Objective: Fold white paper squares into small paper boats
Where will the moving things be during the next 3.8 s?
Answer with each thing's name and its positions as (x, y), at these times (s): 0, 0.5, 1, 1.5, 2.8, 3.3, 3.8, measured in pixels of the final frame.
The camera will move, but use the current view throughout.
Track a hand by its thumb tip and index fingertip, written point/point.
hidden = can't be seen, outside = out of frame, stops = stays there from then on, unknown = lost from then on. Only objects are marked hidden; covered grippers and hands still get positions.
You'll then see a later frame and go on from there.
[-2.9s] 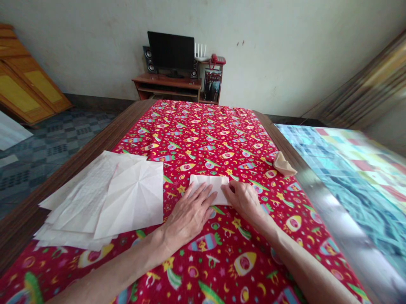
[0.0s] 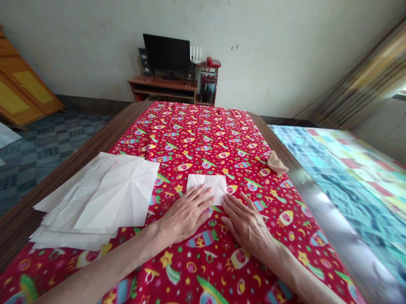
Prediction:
left hand: (210, 214)/(217, 200) (210, 204)/(211, 183) (195, 200)/(199, 181) (183, 197)/(196, 184) (183, 197)/(198, 191) (193, 204)/(199, 204) (191, 194)/(193, 187)
right hand: (225, 217)/(220, 204) (211, 205)/(210, 182) (219, 206)/(219, 183) (203, 210)/(199, 201) (220, 204)/(209, 203) (220, 206)/(214, 205) (218, 196)/(224, 206)

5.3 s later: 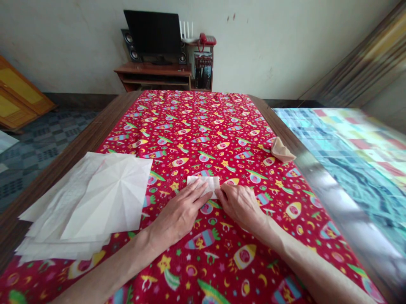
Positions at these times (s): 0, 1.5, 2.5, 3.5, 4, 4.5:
left hand: (197, 204)/(214, 194) (201, 212)/(209, 195) (189, 212)/(199, 198) (199, 214)/(201, 214) (196, 202)/(189, 209) (196, 203)/(189, 209)
right hand: (219, 190)/(225, 197) (218, 214)/(209, 202) (220, 190)/(223, 193) (214, 211)/(215, 214) (219, 219)/(211, 210) (218, 216)/(212, 209)

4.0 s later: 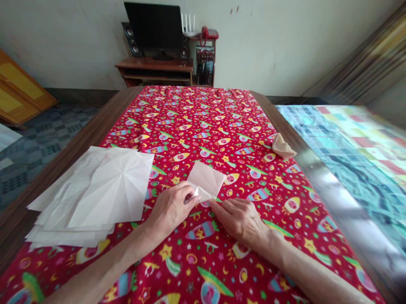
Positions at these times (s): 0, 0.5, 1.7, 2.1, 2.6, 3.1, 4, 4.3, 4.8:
white paper being folded into a boat: (205, 182) (205, 182) (204, 181) (204, 181) (204, 182) (204, 182) (204, 182) (207, 184) (207, 194)
left hand: (197, 196)/(190, 202) (196, 196)/(189, 202) (192, 214)/(208, 200) (192, 215)/(209, 200) (195, 217)/(210, 201) (184, 218)/(199, 202) (188, 210)/(204, 201) (189, 199)/(201, 194) (182, 212)/(205, 201)
right hand: (218, 212)/(211, 204) (218, 208)/(212, 202) (217, 207)/(213, 203) (217, 207)/(214, 204) (214, 208)/(212, 203) (216, 208)/(213, 203) (232, 184)/(219, 175) (227, 193)/(220, 190) (217, 226)/(210, 222)

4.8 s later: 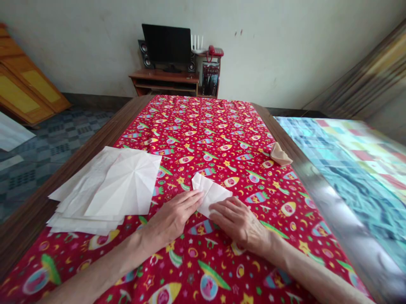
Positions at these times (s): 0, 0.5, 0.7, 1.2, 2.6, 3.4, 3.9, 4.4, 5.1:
left hand: (185, 210)/(206, 200) (186, 215)/(205, 204) (186, 215)/(205, 204) (189, 216)/(205, 205) (181, 220)/(206, 210) (204, 198)/(210, 176) (204, 200)/(210, 182) (207, 196)/(201, 183) (199, 187)/(200, 191)
right hand: (218, 223)/(210, 220) (213, 199)/(213, 202) (211, 195)/(214, 199) (210, 194)/(215, 198) (223, 229)/(215, 206) (223, 197)/(228, 189) (224, 197)/(226, 190) (223, 192)/(225, 195) (226, 193)/(221, 194)

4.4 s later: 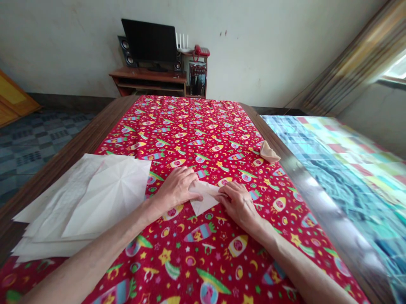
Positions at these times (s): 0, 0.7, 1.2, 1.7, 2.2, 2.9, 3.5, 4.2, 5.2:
left hand: (201, 199)/(195, 186) (193, 191)/(194, 195) (180, 200)/(196, 192) (212, 219)/(218, 198) (197, 213)/(204, 195) (198, 193)/(198, 179) (194, 195)/(189, 193) (184, 201)/(187, 204) (182, 190)/(178, 197)
right hand: (217, 194)/(219, 197) (220, 195)/(216, 196) (221, 199)/(214, 199) (227, 207)/(214, 201) (221, 220)/(214, 197) (216, 193)/(219, 189) (217, 194)/(214, 181) (218, 199)/(216, 202) (218, 189)/(224, 197)

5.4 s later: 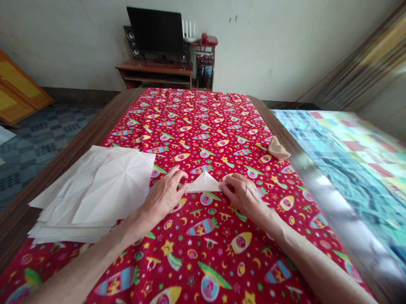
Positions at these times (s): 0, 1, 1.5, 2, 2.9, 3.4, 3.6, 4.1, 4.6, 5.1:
white paper being folded into a boat: (205, 184) (206, 183) (205, 182) (205, 184) (202, 179) (194, 179) (197, 181) (205, 187) (205, 191) (206, 191)
left hand: (186, 182)/(188, 181) (207, 207)/(214, 189) (201, 207)/(210, 189) (183, 200)/(191, 189) (197, 185)/(199, 167) unknown
right hand: (223, 185)/(229, 193) (227, 185)/(230, 188) (217, 214)/(213, 189) (224, 201)/(220, 189) (213, 189)/(207, 185) (208, 192)/(199, 185) (207, 188)/(202, 178) (216, 186)/(209, 177) (215, 191)/(210, 186) (217, 192)/(212, 186)

